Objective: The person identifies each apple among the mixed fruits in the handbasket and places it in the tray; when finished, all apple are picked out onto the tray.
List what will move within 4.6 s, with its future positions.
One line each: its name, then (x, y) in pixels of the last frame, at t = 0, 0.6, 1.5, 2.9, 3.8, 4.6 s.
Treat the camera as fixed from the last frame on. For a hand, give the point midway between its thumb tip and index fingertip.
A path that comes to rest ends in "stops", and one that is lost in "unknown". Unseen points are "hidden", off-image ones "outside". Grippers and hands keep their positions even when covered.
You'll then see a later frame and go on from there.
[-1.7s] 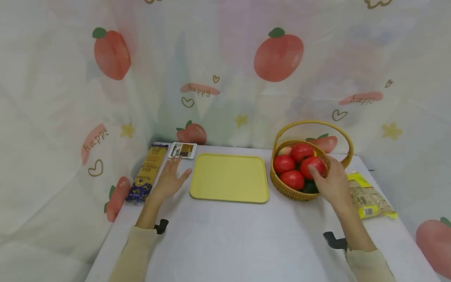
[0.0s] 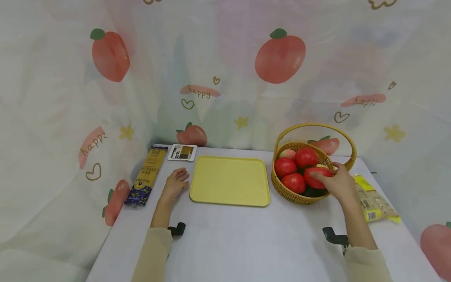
red apple: (317, 177) (319, 184) (312, 176) (272, 164) (243, 159) (224, 156)
right hand: (331, 167) (333, 173) (327, 166) (285, 157) (254, 153) (234, 151)

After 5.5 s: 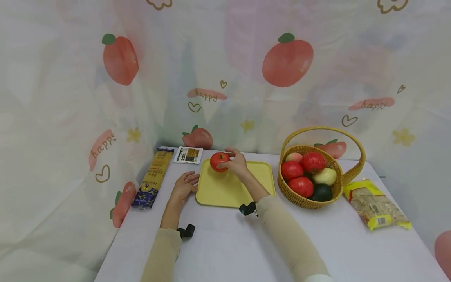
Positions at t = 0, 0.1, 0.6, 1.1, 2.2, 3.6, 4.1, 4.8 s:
right hand: (229, 157) (228, 158) (225, 159) (226, 159) (263, 141) (328, 144) (331, 150) (325, 154)

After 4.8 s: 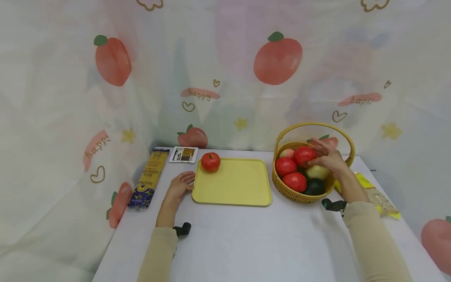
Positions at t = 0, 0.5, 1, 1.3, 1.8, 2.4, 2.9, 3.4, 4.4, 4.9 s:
red apple: (305, 157) (305, 156) (305, 157) (305, 158) (303, 155) (300, 156) (295, 158) (281, 163) (250, 161) (240, 159)
right hand: (317, 149) (318, 146) (319, 147) (321, 147) (322, 145) (317, 145) (311, 146) (297, 153) (266, 151) (255, 149)

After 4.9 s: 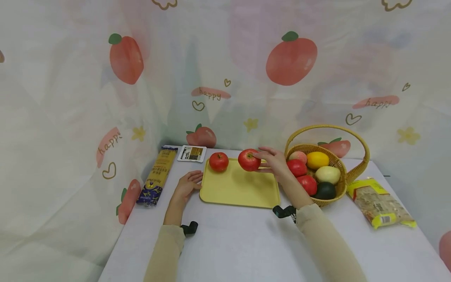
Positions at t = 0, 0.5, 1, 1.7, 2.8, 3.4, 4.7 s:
red apple: (249, 160) (245, 161) (240, 162) stops
right hand: (264, 150) (259, 152) (256, 153) (258, 154) (278, 141) (297, 143) (319, 160)

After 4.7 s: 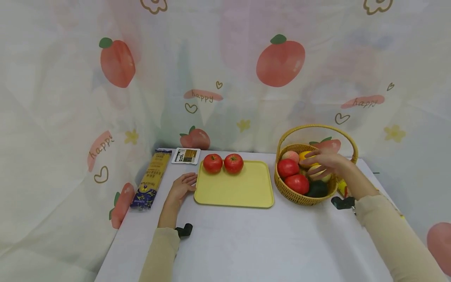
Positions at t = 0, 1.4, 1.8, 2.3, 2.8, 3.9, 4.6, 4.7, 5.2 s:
red apple: (297, 184) (299, 185) (304, 181) (305, 175) (299, 170) (261, 167) (246, 171) (244, 171) (233, 176)
right hand: (310, 159) (305, 169) (311, 166) (313, 161) (308, 159) (271, 158) (256, 162) (254, 163) (243, 167)

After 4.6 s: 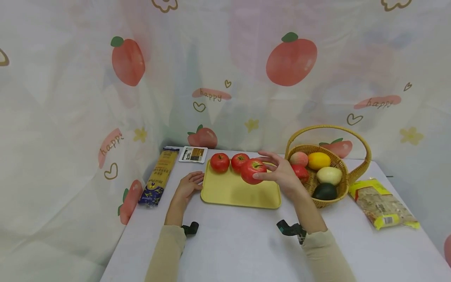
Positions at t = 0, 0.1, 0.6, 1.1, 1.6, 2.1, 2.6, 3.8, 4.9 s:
red apple: (254, 171) (251, 172) (240, 176) (230, 178) (223, 181) (219, 183) stops
right hand: (264, 163) (262, 163) (251, 167) (241, 169) (233, 172) (228, 175) (227, 176) (257, 158) (298, 146)

